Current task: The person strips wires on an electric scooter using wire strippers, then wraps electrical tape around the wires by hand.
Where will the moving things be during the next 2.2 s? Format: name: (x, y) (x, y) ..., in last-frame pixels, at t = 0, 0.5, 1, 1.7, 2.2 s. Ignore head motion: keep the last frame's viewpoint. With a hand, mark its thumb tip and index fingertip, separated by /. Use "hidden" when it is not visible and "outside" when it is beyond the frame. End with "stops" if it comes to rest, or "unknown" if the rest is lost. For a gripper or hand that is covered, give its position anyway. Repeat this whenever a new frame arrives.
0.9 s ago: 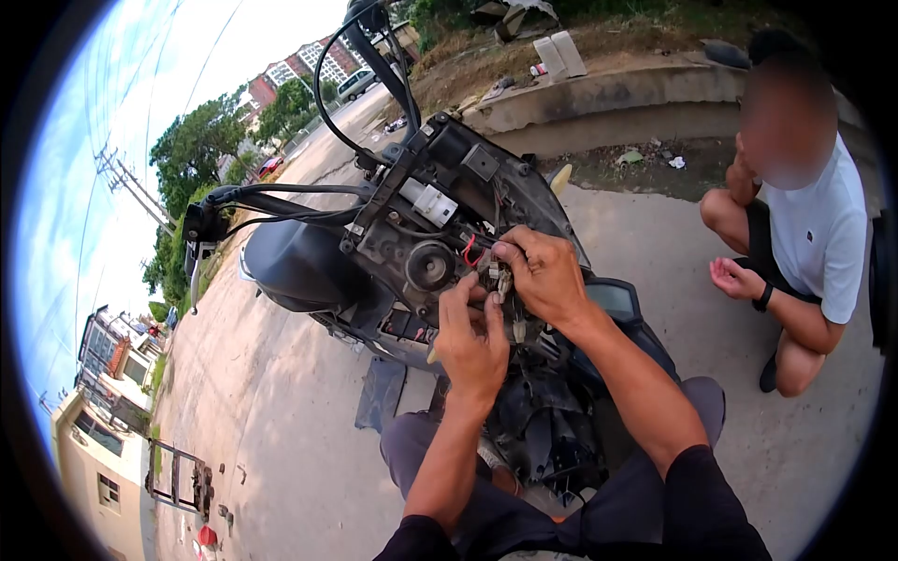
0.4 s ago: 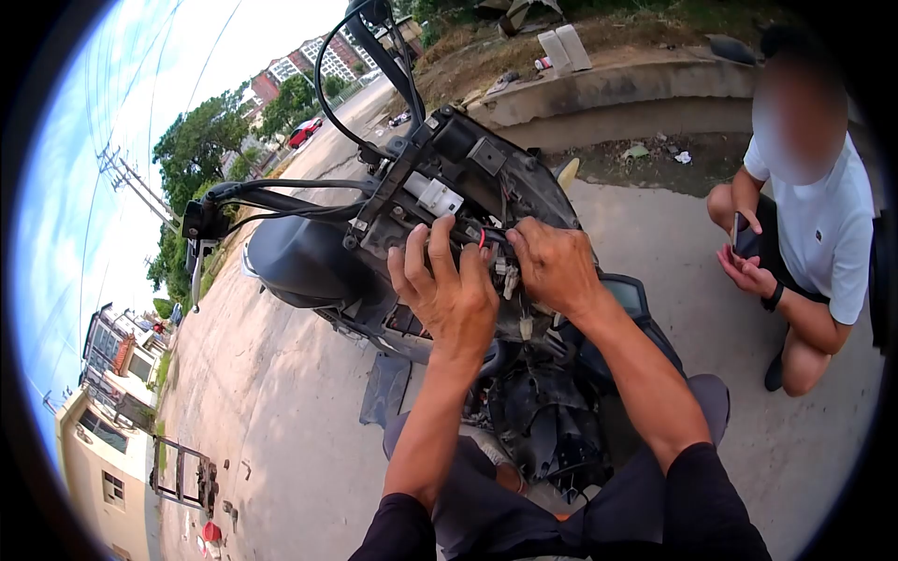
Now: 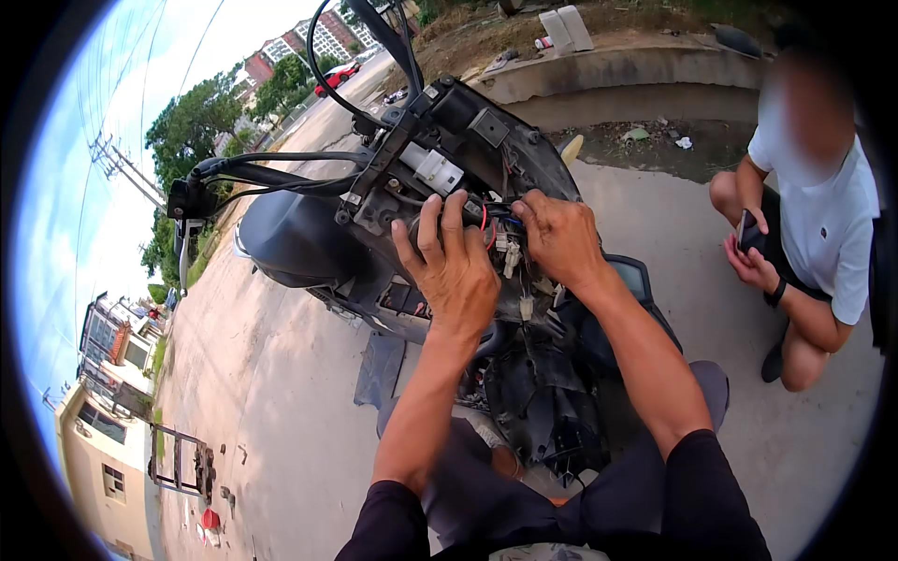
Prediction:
left hand: (476, 236)/(473, 238) (477, 239)/(465, 225) (396, 327)/(394, 322) (396, 332)/(392, 347) (376, 332)/(380, 348)
right hand: (517, 205)/(533, 212) (514, 209)/(523, 212) (566, 226)/(566, 226) (620, 362)/(630, 363) (564, 405)/(590, 380)

